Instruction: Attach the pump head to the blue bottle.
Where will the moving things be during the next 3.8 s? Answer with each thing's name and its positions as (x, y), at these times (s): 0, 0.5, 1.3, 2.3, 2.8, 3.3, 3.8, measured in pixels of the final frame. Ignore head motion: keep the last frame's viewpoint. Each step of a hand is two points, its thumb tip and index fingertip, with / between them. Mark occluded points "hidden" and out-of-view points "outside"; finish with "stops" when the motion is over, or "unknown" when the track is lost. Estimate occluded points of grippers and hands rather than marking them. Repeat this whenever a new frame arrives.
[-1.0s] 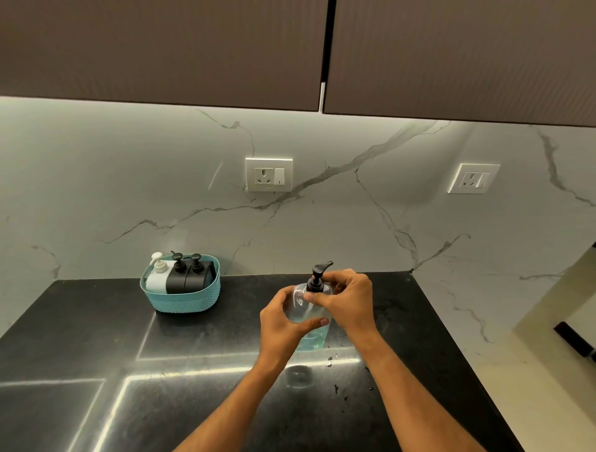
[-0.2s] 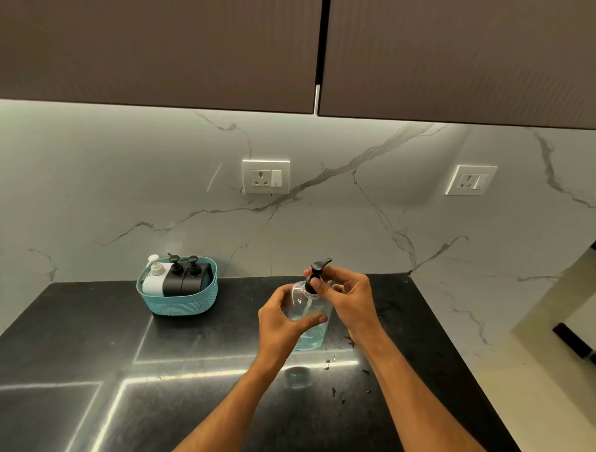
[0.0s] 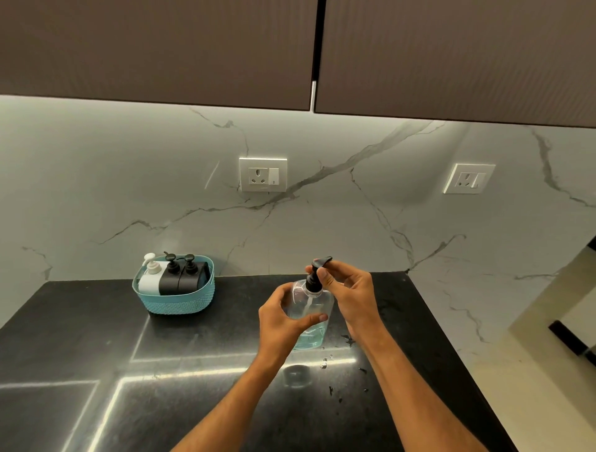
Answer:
clear bottle with blue liquid: (309, 316) (316, 309) (331, 278) (330, 264) stops
black pump head: (317, 273) (322, 268) (337, 244) (333, 236) stops
left hand: (327, 317)/(303, 287) (334, 307)/(309, 281) (349, 276)/(328, 256) (334, 263)/(322, 248) (334, 261)/(322, 246) stops
right hand: (321, 271)/(317, 261) (323, 267)/(324, 258) (340, 277)/(343, 253) (339, 259)/(341, 243) stops

